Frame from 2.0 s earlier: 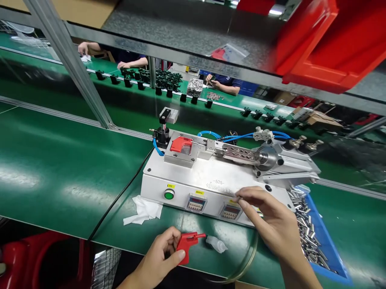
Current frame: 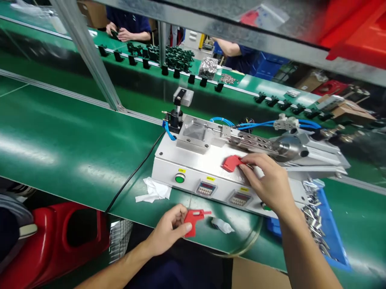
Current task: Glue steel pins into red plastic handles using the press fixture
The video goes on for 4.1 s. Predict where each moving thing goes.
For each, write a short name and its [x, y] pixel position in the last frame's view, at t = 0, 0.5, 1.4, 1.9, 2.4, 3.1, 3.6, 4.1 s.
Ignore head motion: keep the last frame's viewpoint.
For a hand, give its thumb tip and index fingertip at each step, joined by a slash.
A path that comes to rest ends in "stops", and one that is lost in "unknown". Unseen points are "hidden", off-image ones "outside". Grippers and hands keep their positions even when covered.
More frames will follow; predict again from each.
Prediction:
red plastic handle: [193, 219] [195, 215] [193, 120] [197, 116] [200, 116] [193, 127] stops
left hand: [193, 223]/[186, 223] [198, 215]/[188, 216] [185, 221]/[186, 224] stops
right hand: [241, 163]/[238, 162] [212, 211]/[204, 213] [204, 121]/[202, 120] [207, 116]/[205, 117] [211, 116]/[207, 115] [204, 124]/[201, 127] [187, 128]/[195, 126] [194, 127]/[193, 128]

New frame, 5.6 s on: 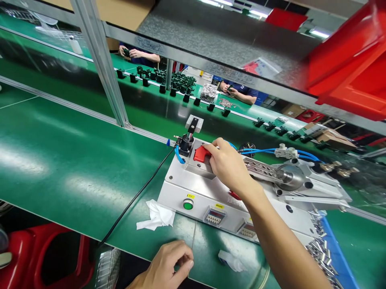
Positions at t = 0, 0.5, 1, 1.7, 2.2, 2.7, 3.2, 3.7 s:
left hand: [188, 255]/[189, 263] [188, 256]/[189, 263] [188, 256]/[189, 265] [189, 258]/[189, 266] [189, 258]/[189, 265] [185, 235]/[188, 231] [185, 205]/[180, 210] [187, 204]/[180, 210]
right hand: [213, 151]/[204, 150] [213, 153]/[204, 151] [213, 155]/[206, 152] [237, 151]/[226, 148] [242, 160]/[231, 159] [278, 243]/[271, 231] [282, 245]/[279, 237] [280, 239]/[279, 236]

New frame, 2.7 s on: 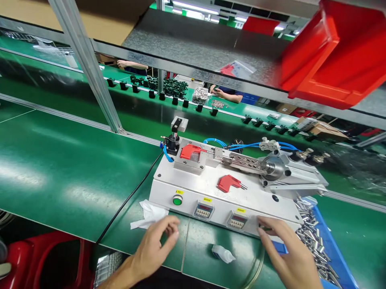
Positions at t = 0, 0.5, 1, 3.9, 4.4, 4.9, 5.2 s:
left hand: [176, 229]/[179, 225] [174, 200]/[169, 205] [176, 198]/[170, 205] unknown
right hand: [260, 227]/[255, 217] [266, 230]/[265, 224] [266, 225]/[265, 223] unknown

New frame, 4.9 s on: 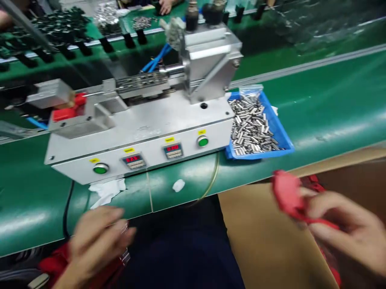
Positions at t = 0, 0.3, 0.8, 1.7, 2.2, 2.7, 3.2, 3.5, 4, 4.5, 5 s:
red plastic handle: [291, 197] [165, 233] [133, 194] [135, 196] [136, 196] [135, 196] [136, 196] [136, 196] [136, 196] [137, 194] [140, 195]
white glue bottle: [179, 185] [179, 185] [176, 184] [181, 174] [181, 179] [179, 179] [177, 180] [176, 181] [175, 181] [175, 180] [177, 177]
left hand: [142, 222]/[139, 224] [155, 226]/[168, 217] [133, 192]/[139, 197] [135, 194]/[140, 200] [136, 195]/[139, 201] [135, 194]/[140, 200] [135, 194]/[140, 201] [136, 195]/[139, 201] [137, 194]/[139, 200] [136, 193]/[139, 195] [137, 195]/[142, 194]
right hand: [301, 215]/[304, 216] [169, 241]/[171, 231] [172, 186]/[168, 180] [167, 174]/[176, 173] [168, 177]/[175, 181] [166, 177]/[174, 181] [165, 177]/[174, 181] [166, 178]/[173, 182] [166, 179]/[173, 182] [177, 184]/[174, 178] [217, 167]/[210, 161]

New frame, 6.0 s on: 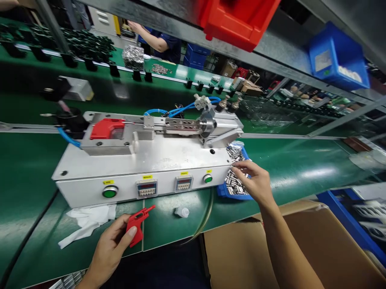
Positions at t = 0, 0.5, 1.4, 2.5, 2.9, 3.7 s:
red plastic handle: [106, 128] [106, 128] [108, 121] [189, 155] stops
red plastic handle: [136, 224] [141, 215] [142, 214] [118, 118] [112, 123] [112, 123]
steel pin: [232, 166] [141, 114] hidden hidden hidden hidden
left hand: [136, 222]/[137, 224] [140, 215]/[139, 222] [139, 216]/[138, 222] [110, 121]/[111, 124] [107, 174]/[113, 169] [113, 185]/[116, 184]
right hand: [234, 165]/[233, 165] [147, 115]/[145, 118] [119, 116]/[118, 121] [197, 152]/[193, 150] [219, 170]/[218, 165] [209, 174]/[211, 175]

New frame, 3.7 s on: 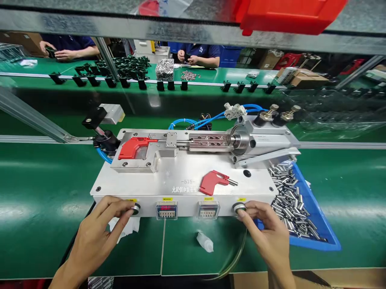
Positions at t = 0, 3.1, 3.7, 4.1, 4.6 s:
red plastic handle: hidden outside outside outside [148, 258]
right hand: [239, 206]/[242, 206] outside unknown

